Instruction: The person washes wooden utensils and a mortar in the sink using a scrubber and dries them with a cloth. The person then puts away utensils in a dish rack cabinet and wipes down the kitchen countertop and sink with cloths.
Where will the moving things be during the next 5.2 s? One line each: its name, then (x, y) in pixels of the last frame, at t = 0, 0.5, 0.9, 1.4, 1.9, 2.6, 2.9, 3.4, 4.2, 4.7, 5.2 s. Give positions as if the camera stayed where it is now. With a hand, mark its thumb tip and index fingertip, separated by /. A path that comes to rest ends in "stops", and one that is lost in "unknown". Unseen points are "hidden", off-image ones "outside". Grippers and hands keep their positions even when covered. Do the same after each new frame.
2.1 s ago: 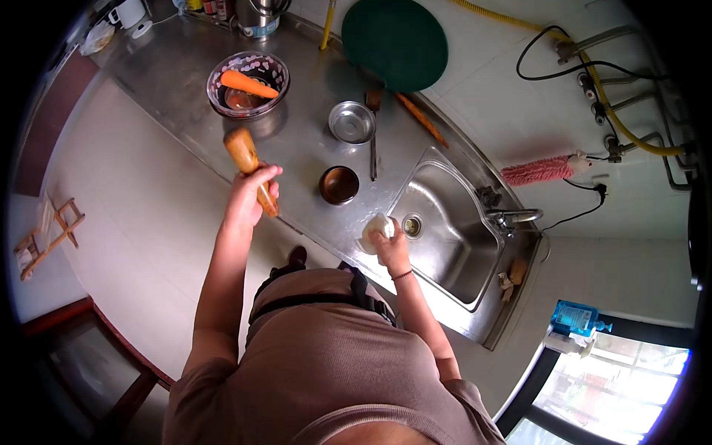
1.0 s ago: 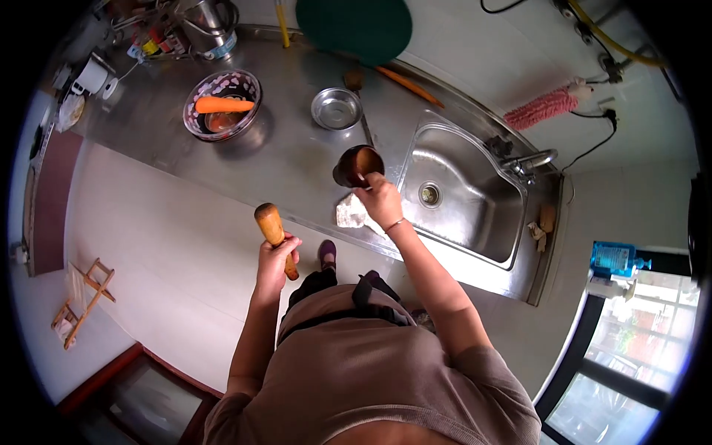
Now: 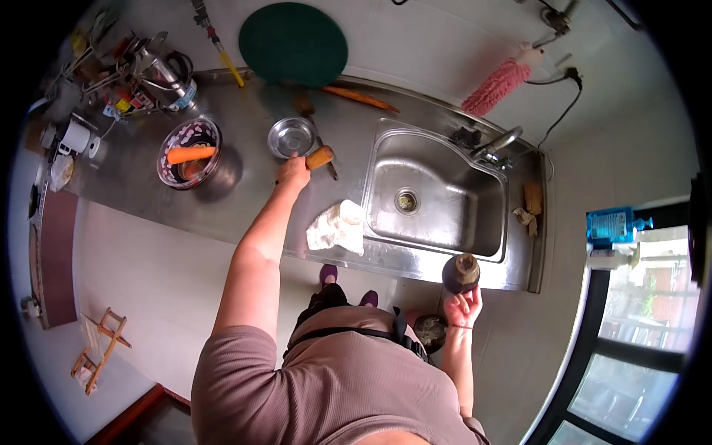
wooden pestle: (308, 164) (347, 158) (350, 169) (352, 187) (280, 170) (174, 167) (172, 166) (293, 233) (410, 305) (422, 306) (423, 284)
dark brown mortar: (462, 274) (439, 252) (431, 237) (436, 242) (426, 242) (425, 236) (438, 245) (462, 279) (463, 364) (433, 373) (427, 379)
small steel bowl: (291, 138) (369, 147) (392, 150) (386, 189) (319, 157) (191, 140) (195, 136) (235, 143) hidden hidden hidden
left hand: (305, 166)/(303, 162) (363, 160)/(365, 156) (364, 160)/(369, 162) (370, 187)/(369, 190) (291, 158)/(292, 162) (174, 154)/(175, 150) (176, 152)/(177, 148) (310, 234)/(310, 232) (405, 309)/(404, 304) (417, 305)/(421, 302) (421, 280)/(427, 271)
right hand: (478, 285)/(470, 274) (466, 266)/(457, 260) (461, 253)/(452, 247) (465, 258)/(456, 250) (457, 254)/(449, 250) (453, 253)/(447, 246) (459, 263)/(451, 256) (468, 292)/(462, 291) (454, 373)/(449, 368) (426, 385)/(421, 380) (419, 389)/(414, 385)

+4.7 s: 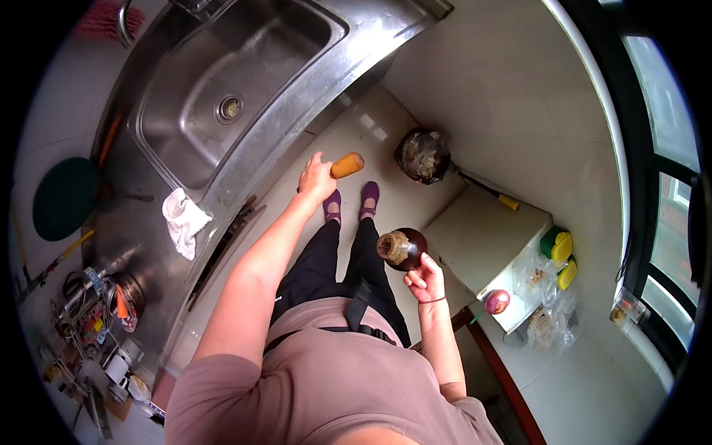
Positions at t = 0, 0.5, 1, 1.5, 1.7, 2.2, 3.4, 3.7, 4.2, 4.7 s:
wooden pestle: (338, 169) (317, 148) (289, 142) (313, 141) (354, 175) (430, 185) (416, 145) (411, 139) (406, 136) (400, 133)
dark brown mortar: (402, 248) (403, 260) (432, 269) (432, 278) (430, 280) (393, 258) hidden hidden hidden hidden
cabinet door: (347, 98) (347, 98) (363, 97) (386, 103) (395, 106) (417, 104) (414, 88) (406, 88) (399, 85) (392, 82)
left hand: (329, 175)/(333, 167) (308, 149)/(306, 134) (284, 140)/(282, 133) (306, 156)/(305, 154) (337, 179)/(335, 162) (419, 186)/(423, 176) (405, 154)/(415, 140) (401, 149)/(411, 136) unknown
right hand: (426, 254)/(416, 252) (425, 264)/(415, 262) (451, 276)/(441, 274) (449, 285)/(440, 281) (447, 286)/(438, 283) (404, 259)/(399, 258) (344, 119)/(341, 118) (344, 131)/(342, 130) (342, 138)/(340, 138) (343, 152)/(340, 151)

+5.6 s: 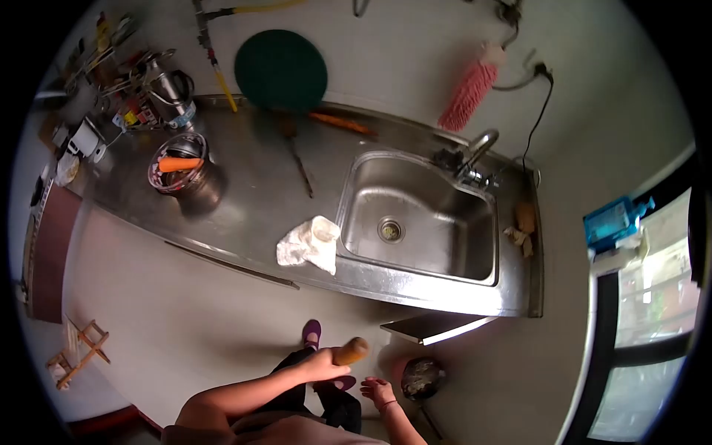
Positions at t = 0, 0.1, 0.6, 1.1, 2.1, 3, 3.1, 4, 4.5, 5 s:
wooden pestle: (347, 354) (325, 341) (225, 289) (209, 260) (244, 194) (275, 202) (284, 205) (296, 207) (307, 205) (313, 215)
white cloth: (309, 245) (309, 245) (295, 245) (287, 225) (307, 235) (322, 237) (322, 237) (370, 177) (387, 199) (391, 195)
metal spatula: (297, 158) (297, 158) (297, 158) (293, 154) (278, 176) (323, 191) (331, 191) (340, 189) (360, 198) (364, 197)
left hand: (349, 371)/(347, 359) (325, 359)/(323, 351) (238, 302)/(241, 298) (226, 261)/(230, 261) (259, 200)/(262, 198) (291, 214)/(296, 213) (301, 215)/(305, 213) (315, 218)/(318, 213) (327, 220)/(331, 217) (326, 222)/(338, 221)
right hand: (369, 381)/(366, 379) (357, 372)/(354, 371) (303, 228)/(307, 219) (293, 186)/(297, 187) (317, 240)/(316, 236) (420, 241)/(424, 236) (407, 239)/(409, 232) (370, 197)/(374, 190) (404, 187)/(398, 180) (399, 170)/(385, 161)

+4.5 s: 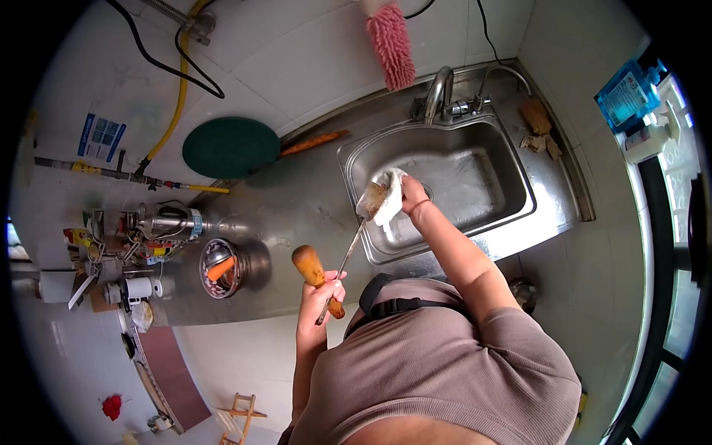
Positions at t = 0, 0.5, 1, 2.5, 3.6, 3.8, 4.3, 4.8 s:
wooden pestle: (317, 280) (326, 283) (307, 302) (406, 242) (318, 305) (310, 323) (318, 263) (330, 253)
white cloth: (387, 198) (382, 211) (381, 211) (346, 255) (346, 255) (346, 255) (346, 255) (351, 244)
metal spatula: (353, 245) (355, 241) (337, 257) (660, 301) hidden hidden hidden hidden
tapered wooden rolling pin: (313, 142) (313, 142) (313, 142) (313, 142) (313, 142) (310, 144) (346, 190) (353, 223)
left hand: (338, 282)/(340, 274) (339, 281)/(347, 274) (323, 301)/(328, 294) (421, 252)/(420, 245) (331, 302)/(330, 300) (322, 317)/(321, 315) (326, 267)/(319, 266) (340, 251)/(341, 243)
right hand: (397, 173)/(388, 169) (375, 180)/(357, 184) (374, 186)/(356, 193) (651, 323)/(654, 318) (357, 161)/(352, 146) (339, 136)/(335, 129) (375, 205)/(380, 202) (389, 254)/(389, 252)

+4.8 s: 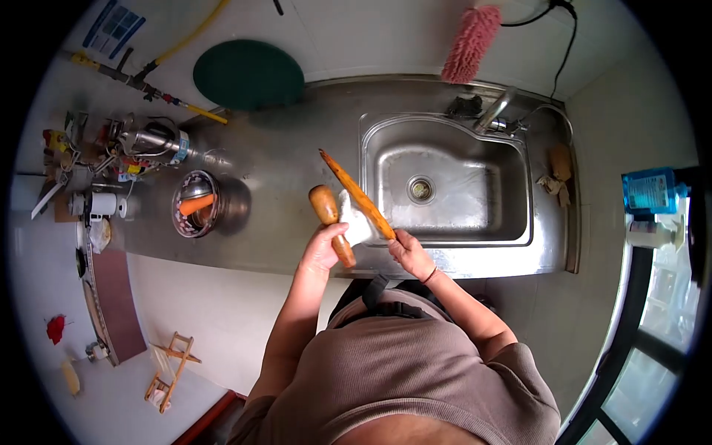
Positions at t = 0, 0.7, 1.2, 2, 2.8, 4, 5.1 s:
wooden pestle: (332, 224) (312, 181) (321, 183) (371, 232) (344, 239) (340, 238) (351, 252)
white cloth: (354, 220) (345, 170) (351, 170) (389, 247) (353, 248) (385, 249) (615, 310)
tapered wooden rolling pin: (360, 198) (383, 218) (382, 203) (395, 202) (370, 217) (431, 235) (615, 346)
left hand: (344, 226)/(345, 217) (331, 177)/(327, 160) (352, 182)/(339, 155) (391, 261)/(393, 250) (365, 252)/(368, 238) (352, 247)/(358, 237) (365, 254)/(369, 243)
right hand: (390, 243)/(389, 240) (420, 267)/(421, 264) (434, 243)/(430, 260) (395, 177)/(381, 182) (358, 196)/(363, 201) (420, 243)/(421, 234) (618, 331)/(621, 329)

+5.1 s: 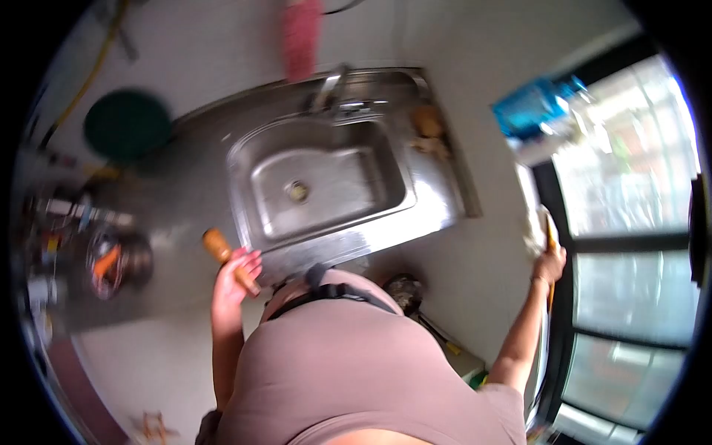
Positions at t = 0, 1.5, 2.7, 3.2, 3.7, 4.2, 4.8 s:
wooden pestle: (229, 260) (217, 386) (199, 391) (176, 400) (161, 400) (171, 380) (178, 370)
white cloth: (537, 231) (495, 271) stops
tapered wooden rolling pin: (551, 261) (214, 358) (204, 383) (182, 395) (166, 397) (176, 377) (215, 334)
pull-out dish rack drawer: hidden (160, 347) (167, 313) (159, 315) (161, 326) (151, 357) (151, 357)
left hand: (242, 258)/(245, 248) (215, 384)/(217, 374) (197, 383)/(201, 379) (173, 393)/(177, 389) (158, 393)/(161, 390) (167, 373)/(172, 368) (177, 363)/(183, 362)
right hand: (549, 248)/(551, 245) (210, 365)/(211, 358) (198, 281)/(194, 282) (195, 297)/(193, 291) (206, 326)/(203, 319) (189, 374)/(192, 373) (221, 347)/(225, 344)

